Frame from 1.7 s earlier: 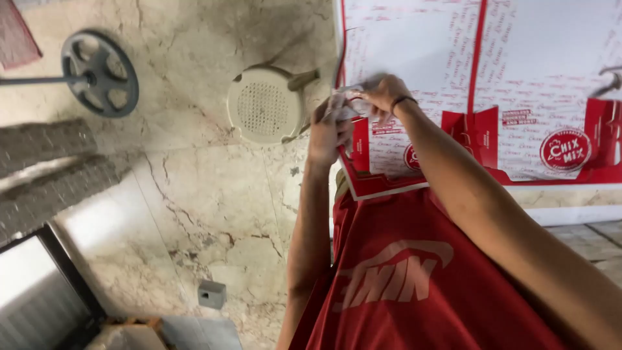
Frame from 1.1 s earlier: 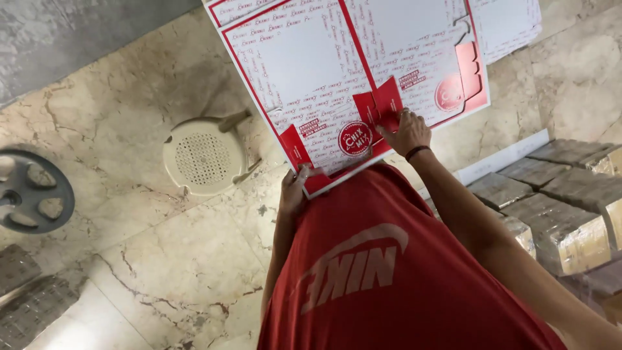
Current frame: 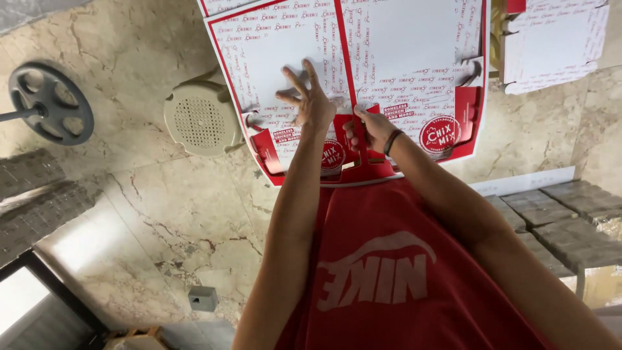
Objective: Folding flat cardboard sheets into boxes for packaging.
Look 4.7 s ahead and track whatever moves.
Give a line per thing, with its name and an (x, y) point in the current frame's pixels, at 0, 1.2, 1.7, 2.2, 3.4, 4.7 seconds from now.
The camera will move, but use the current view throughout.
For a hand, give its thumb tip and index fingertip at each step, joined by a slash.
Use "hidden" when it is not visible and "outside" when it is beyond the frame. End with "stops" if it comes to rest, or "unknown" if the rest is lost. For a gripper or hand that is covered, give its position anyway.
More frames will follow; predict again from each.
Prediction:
left hand: (326, 106)/(304, 60) (358, 114)/(357, 123) (358, 114)/(367, 121) (354, 106)/(370, 128) (376, 82)/(384, 96) (368, 146)/(352, 132)
right hand: (355, 106)/(346, 128) (372, 102)/(375, 121) (366, 97)/(375, 117) (357, 101)/(375, 118) (363, 78)/(378, 88) (384, 80)/(397, 97)

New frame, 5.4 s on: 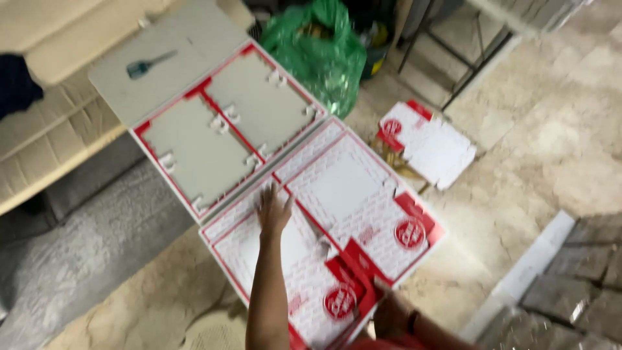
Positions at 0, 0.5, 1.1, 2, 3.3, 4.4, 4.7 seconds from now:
large red and white die-cut cardboard sheet: (321, 238) (325, 253) (362, 269) (337, 234) (329, 225) (340, 217) (348, 204)
red and white Chix Mix box blank: (290, 267) (293, 292) (363, 315) (375, 207) (364, 190) (376, 193) (385, 181)
left hand: (293, 198)/(277, 185) (282, 229)/(270, 222) (287, 280)/(277, 264) (344, 334)/(338, 328) (339, 181)/(323, 165) (342, 175)/(343, 152) (344, 174)/(344, 147)
right hand: (395, 277)/(387, 290) (391, 286)/(379, 291) (432, 253)/(433, 256) (415, 192)/(423, 174) (426, 200)/(435, 207) (426, 200)/(442, 208) (400, 164)/(393, 152)

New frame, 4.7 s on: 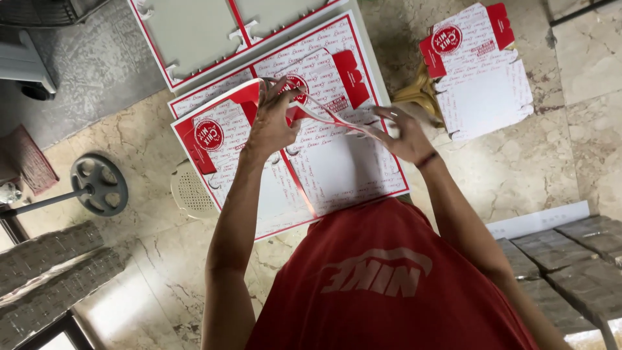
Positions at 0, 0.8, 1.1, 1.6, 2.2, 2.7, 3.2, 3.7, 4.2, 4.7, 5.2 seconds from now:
large red and white die-cut cardboard sheet: (287, 156) (288, 150) (283, 149) (281, 154) (280, 147) (277, 146) (280, 148) (281, 152) (282, 154) (278, 146) (274, 146)
red and white Chix Mix box blank: (338, 144) (332, 128) (329, 127) (330, 132) (327, 134) (326, 130) (330, 133) (334, 143) (336, 164) (335, 161) (328, 159)
left hand: (298, 119)/(305, 91) (333, 123)/(325, 89) (383, 169)/(357, 128) (387, 169)/(362, 128) (365, 175)/(367, 133) (378, 183)/(370, 138) (354, 176)/(374, 139) (311, 192)/(345, 178) (313, 192)/(351, 187) (312, 187)/(341, 171) (312, 187)/(342, 171)
right hand: (366, 131)/(371, 109) (410, 161)/(412, 172) (395, 183)/(398, 188) (401, 185)/(408, 191) (400, 183)/(395, 180) (388, 185)/(397, 193) (386, 193)/(404, 212) (365, 199)/(360, 198) (328, 212)/(328, 212) (307, 212)/(311, 227) (310, 210)/(308, 225)

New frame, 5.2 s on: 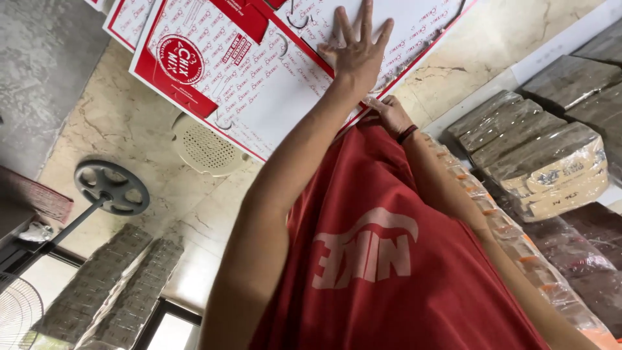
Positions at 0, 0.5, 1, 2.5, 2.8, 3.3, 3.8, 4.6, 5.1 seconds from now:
large red and white die-cut cardboard sheet: (282, 27) (285, 33) (286, 38) (287, 45) (281, 49) (283, 39) (276, 23) (293, 20) (293, 20)
red and white Chix Mix box blank: (364, 10) outside outside outside outside outside outside outside outside
left hand: (355, 65)/(391, 20) (348, 61)/(389, 21) (359, 61)/(388, 3) (439, 57)/(434, 42) (441, 58)/(451, 31) (430, 64)/(443, 37) (438, 43)/(448, 13) (465, 49)/(482, 7) (524, 103)/(575, 98)
right hand: (363, 99)/(368, 118) (362, 94)/(355, 96) (366, 85)/(372, 112) (484, 15)/(458, 26) (439, 37)/(432, 37) outside outside outside outside

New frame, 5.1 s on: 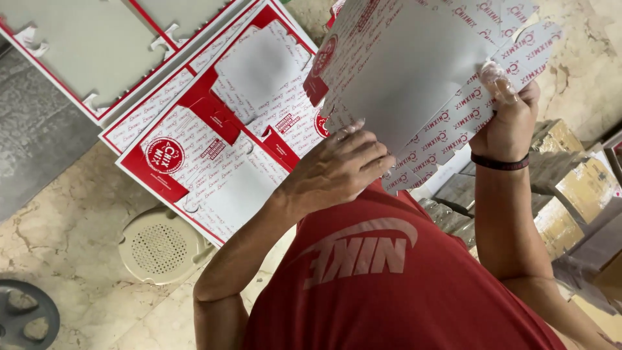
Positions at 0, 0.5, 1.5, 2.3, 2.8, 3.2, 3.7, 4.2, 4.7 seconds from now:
large red and white die-cut cardboard sheet: (248, 136) (248, 136) (248, 136) (248, 136) (248, 136) (248, 136) (248, 136) (248, 136) (263, 145)
red and white Chix Mix box blank: (413, 78) (408, 93) (510, 31) (464, 91) (388, 54) (378, 46) (377, 40) (394, 57) (394, 57)
left hand: (370, 161)/(389, 156) (372, 170)/(374, 179) (447, 38)/(451, 45) (431, 4)/outside (356, 11)/(357, 2) (356, 1)/outside (345, 8)/outside (313, 15)/outside (244, 278)/(244, 268)
right hand: (493, 77)/(517, 100) (481, 87)/(488, 94) (550, 33)/(543, 53) (523, 87)/(516, 85) (432, 80)/(438, 82) (412, 73)/(418, 82) (408, 66)/(413, 77) (396, 144)/(401, 150) (323, 180)/(317, 188)

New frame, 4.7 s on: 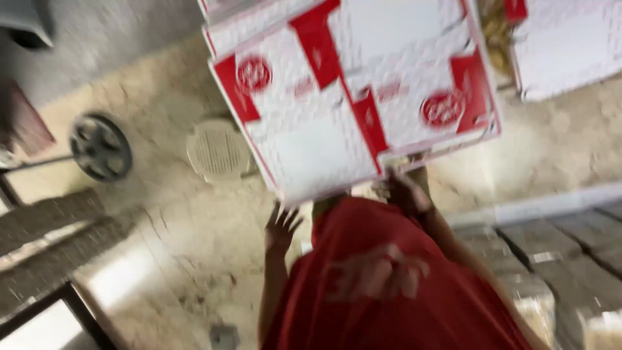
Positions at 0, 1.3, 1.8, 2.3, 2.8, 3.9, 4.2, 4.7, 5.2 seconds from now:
large red and white die-cut cardboard sheet: (348, 92) (341, 86) (345, 93) (346, 95) (347, 116) (314, 134) (320, 134) (331, 117) (338, 77)
left hand: (273, 209)/(276, 199) (345, 143)/(317, 105) (346, 159)/(334, 115) (315, 161)/(334, 128) (277, 162)/(324, 157) (279, 151)/(309, 149) (272, 155)/(311, 156) (280, 164)/(312, 146) (291, 174)/(300, 146)
right hand: (394, 161)/(382, 165) (361, 163)/(360, 165) (362, 167)/(360, 169) (356, 169)/(348, 174) (303, 186)/(306, 197) (268, 190)/(259, 196) (280, 192)/(271, 191) (270, 191)/(261, 203) (279, 200)/(279, 200)

